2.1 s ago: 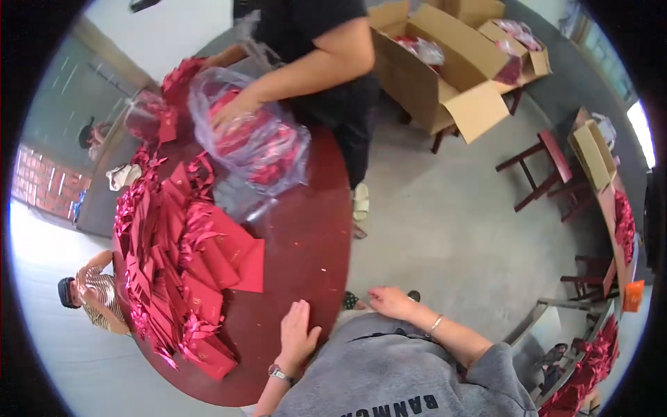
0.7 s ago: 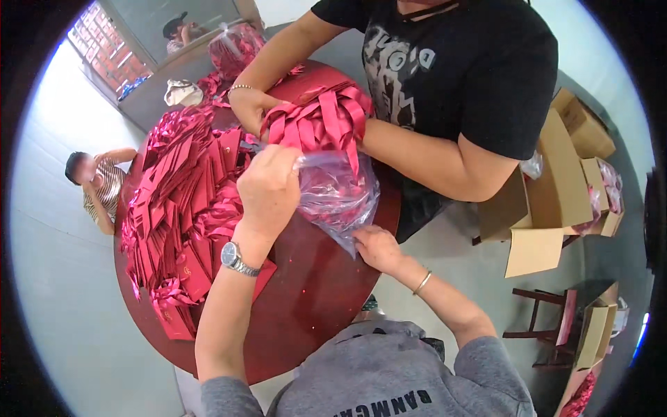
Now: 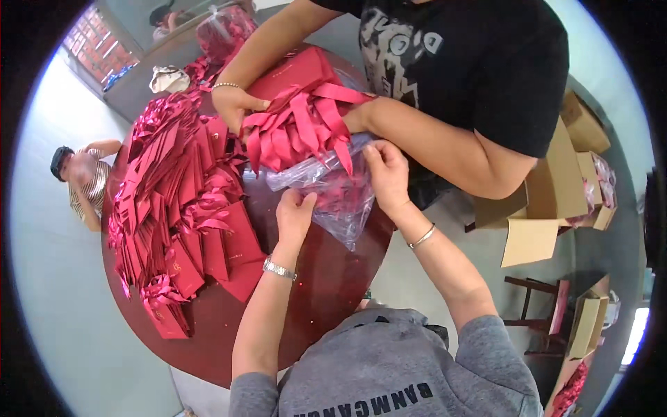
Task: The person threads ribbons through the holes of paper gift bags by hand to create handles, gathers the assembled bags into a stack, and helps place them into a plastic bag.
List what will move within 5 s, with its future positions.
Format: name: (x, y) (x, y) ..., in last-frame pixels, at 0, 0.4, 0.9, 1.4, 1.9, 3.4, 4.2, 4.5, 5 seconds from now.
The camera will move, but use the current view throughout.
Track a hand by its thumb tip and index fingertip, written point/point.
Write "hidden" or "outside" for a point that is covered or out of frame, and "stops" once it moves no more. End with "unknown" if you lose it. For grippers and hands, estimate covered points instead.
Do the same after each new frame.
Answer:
clear plastic bag of red gift bags: (333, 193) (333, 192) (322, 182) stops
left hand: (309, 194)/(300, 198) (298, 202)/(294, 202) (301, 248)/(300, 235) (295, 255)/(295, 245) unknown
right hand: (364, 152)/(365, 152) (376, 196)/(381, 183) (354, 248)/(350, 237) (396, 239)/(385, 237) unknown

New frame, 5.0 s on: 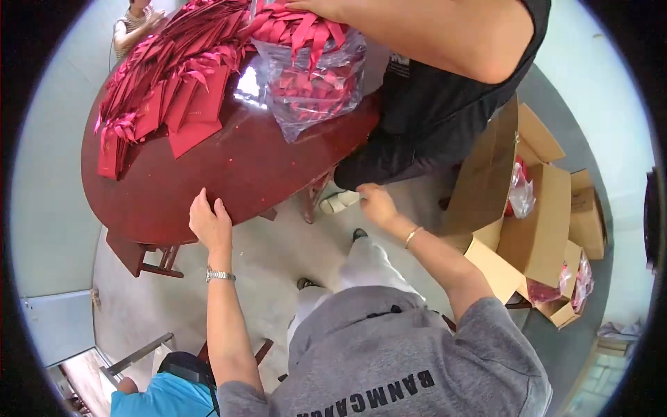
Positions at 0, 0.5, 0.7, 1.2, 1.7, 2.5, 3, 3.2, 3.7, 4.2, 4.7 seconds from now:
left hand: (217, 200)/(203, 190) (212, 217)/(204, 206) (206, 221)/(199, 209) (206, 218)/(201, 207) (204, 215)/(199, 206) (341, 184)/(340, 181) (344, 153)/(339, 149) (335, 146)/(331, 142) (325, 133)/(326, 129) (305, 151)/(310, 146) (258, 188)/(269, 180)
right hand: (365, 198)/(359, 189) (331, 143)/(327, 134) (333, 141)/(331, 134) (355, 138)/(356, 133) (359, 151)/(359, 155) (359, 167)/(360, 168) (358, 172)/(358, 173) (359, 176)/(359, 175) (361, 181)/(363, 181) (364, 184)/(364, 181) (367, 182)/(366, 177)

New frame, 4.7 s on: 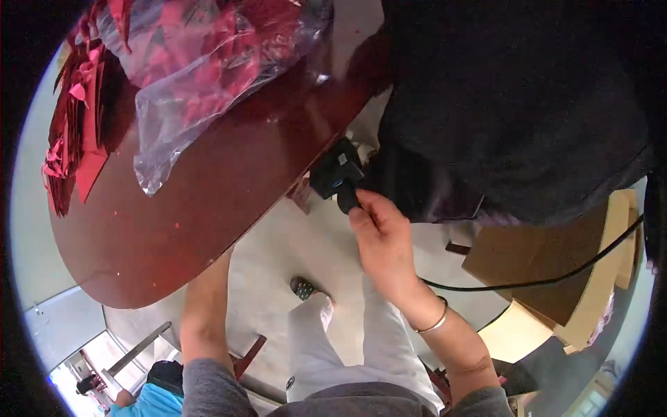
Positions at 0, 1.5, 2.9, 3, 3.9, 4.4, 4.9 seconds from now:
black electronic device with cable: (337, 168) hidden (299, 138) (293, 141) (311, 138) (304, 139) (319, 130)
shallow cardboard box: hidden hidden (281, 143) (277, 143) (291, 145) (281, 133) (285, 130)
left hand: (212, 195)/(227, 181) (112, 220)/(103, 209) (325, 328)/(318, 318) (334, 338)/(328, 330) (322, 321)/(314, 315) (249, 216)/(248, 205) (290, 260)/(286, 255)
right hand: (352, 212)/(353, 197) (324, 200)/(322, 196) (328, 176)/(325, 166) (324, 179)/(319, 169) (352, 163)/(343, 154) (372, 125)/(366, 113) (343, 138)/(341, 138)

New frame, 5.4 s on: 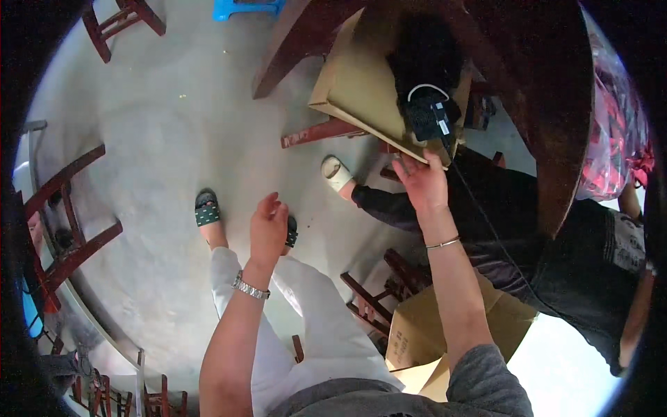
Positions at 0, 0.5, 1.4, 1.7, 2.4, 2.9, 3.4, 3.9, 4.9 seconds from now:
shallow cardboard box: (391, 89) (388, 92) (375, 132) (375, 132) hidden hidden hidden hidden hidden
left hand: (283, 207)/(276, 195) (282, 233)/(278, 222) (236, 316)/(233, 309) (206, 314)/(206, 303) (168, 325)/(165, 305) unknown
right hand: (427, 153)/(421, 149) (436, 151)/(418, 149) (339, 249)/(342, 244) (312, 261)/(317, 246) unknown

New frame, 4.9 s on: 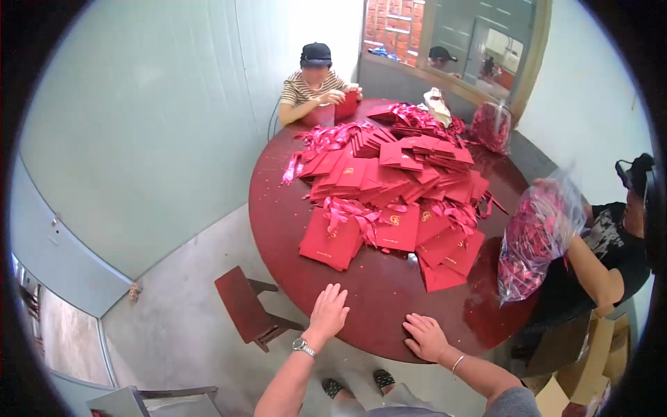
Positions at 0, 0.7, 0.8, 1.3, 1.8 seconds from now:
left hand: (349, 310)/(344, 290) (351, 316)/(345, 291) (351, 315)/(345, 291) (353, 316)/(348, 291) (358, 325)/(353, 301)

